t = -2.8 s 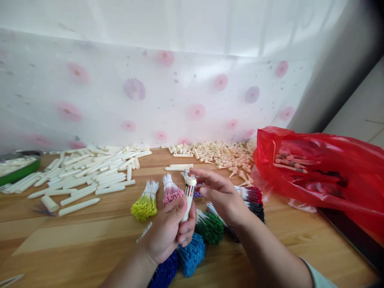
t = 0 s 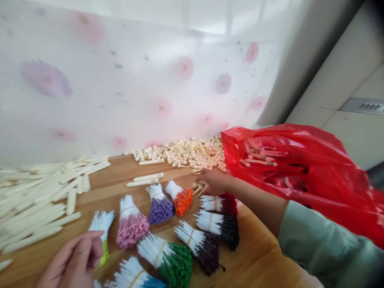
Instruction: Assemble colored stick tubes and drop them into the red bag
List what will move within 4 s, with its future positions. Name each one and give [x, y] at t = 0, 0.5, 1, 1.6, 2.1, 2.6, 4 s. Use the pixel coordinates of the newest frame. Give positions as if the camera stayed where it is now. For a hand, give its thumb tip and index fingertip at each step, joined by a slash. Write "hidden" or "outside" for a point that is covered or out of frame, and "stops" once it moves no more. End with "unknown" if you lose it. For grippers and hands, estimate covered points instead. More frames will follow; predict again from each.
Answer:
cream slotted tube: [142, 182] [141, 184] [85, 217] [107, 204] [111, 208] hidden [114, 246]
right hand: [203, 192]/[196, 183] [147, 182]/[149, 176] [86, 217]/[88, 205] [107, 240]/[118, 227] [104, 241]/[115, 227] [109, 236]/[118, 223] [151, 247]/[142, 217]

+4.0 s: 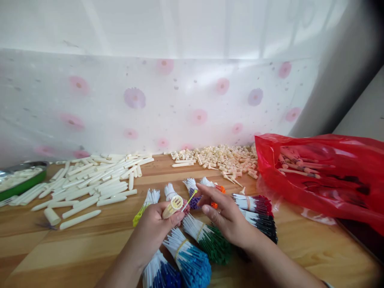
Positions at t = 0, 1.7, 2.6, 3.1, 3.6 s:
cream slotted tube: [172, 207] [191, 238] [190, 210] [188, 206] [191, 208]
yellow-tipped stick: [189, 200] [220, 237] [198, 210] stops
left hand: [184, 211]/[180, 221] [197, 221]/[195, 231] [186, 214]/[186, 203] [183, 209]/[183, 202] [186, 211]/[187, 205]
right hand: [204, 207]/[197, 185] [235, 266]/[234, 255] [212, 211]/[208, 216] [206, 204]/[204, 206] [209, 207]/[209, 214]

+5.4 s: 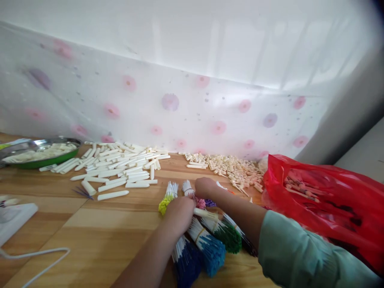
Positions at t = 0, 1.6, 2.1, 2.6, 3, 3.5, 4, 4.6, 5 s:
cream slotted tube: [205, 214] [202, 210] [209, 216] [210, 219] [217, 201] [218, 200] [204, 186] [217, 216] [219, 212]
pink-tipped stick: hidden hidden [253, 213] [244, 215] [231, 201] [224, 201] hidden hidden hidden
left hand: [192, 209]/[193, 212] [213, 198]/[213, 203] [214, 203]/[214, 209] [215, 203]/[214, 211] [216, 201]/[214, 195] [216, 201]/[211, 197] [200, 188]/[197, 188] [208, 204]/[218, 199] [211, 211]/[216, 203]

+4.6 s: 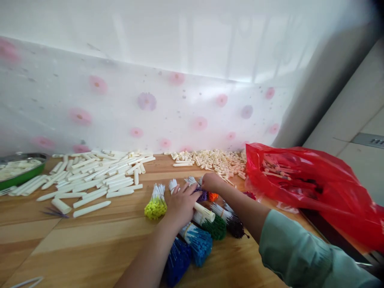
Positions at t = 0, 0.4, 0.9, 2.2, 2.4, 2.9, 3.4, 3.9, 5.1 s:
cream slotted tube: [203, 211] [205, 207] [206, 209] [188, 208] [183, 202] [179, 207] [183, 205] [184, 206] [194, 194]
purple-tipped stick: hidden hidden hidden [200, 200] [198, 198] [199, 196] [204, 198] [212, 202] [205, 193]
left hand: [193, 201]/[203, 194] [197, 207]/[202, 199] [196, 208]/[202, 199] [194, 197]/[197, 199] [197, 201]/[196, 206] [197, 198]/[197, 203] [190, 192]/[191, 199] [191, 192]/[191, 199] [192, 196]/[193, 189]
right hand: [201, 187]/[202, 184] [204, 192]/[205, 188] [203, 191]/[205, 187] [211, 198]/[209, 200] [200, 198]/[197, 197] [206, 191]/[204, 192] unknown

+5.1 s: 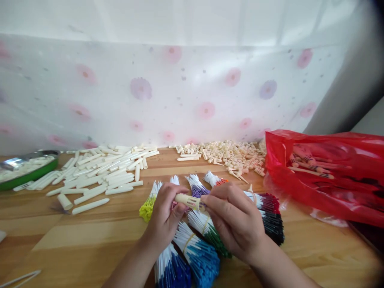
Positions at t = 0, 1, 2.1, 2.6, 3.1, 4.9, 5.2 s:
cream slotted tube: [188, 201] [189, 198] [185, 188] [230, 224] [232, 209] [184, 218] [185, 220]
left hand: [185, 205]/[190, 192] [186, 200]/[181, 191] [183, 193]/[179, 194] [214, 208]/[221, 205] [221, 206]/[224, 196] [196, 201]/[196, 208] [198, 203]/[198, 208]
right hand: [213, 209]/[201, 201] [205, 195]/[204, 201] [232, 172]/[227, 176] [223, 181]/[224, 177] [230, 186]/[232, 181] unknown

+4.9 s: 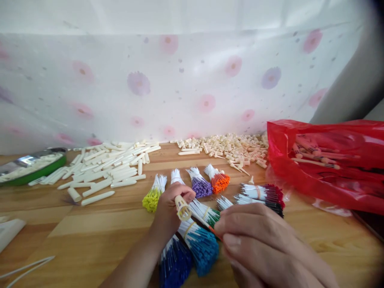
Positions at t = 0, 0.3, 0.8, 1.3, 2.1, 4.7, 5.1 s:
cream slotted tube: [182, 208] [183, 209] [190, 195] [190, 195] [188, 192] [290, 227] [256, 181]
orange-tipped stick: hidden [202, 222] [197, 197] [196, 196] [195, 192] hidden hidden
left hand: [194, 192]/[195, 198] [195, 193]/[196, 198] [185, 199]/[191, 184] [187, 202]/[186, 189] [186, 195]/[182, 186] [279, 221]/[285, 216] [257, 186]/[259, 191]

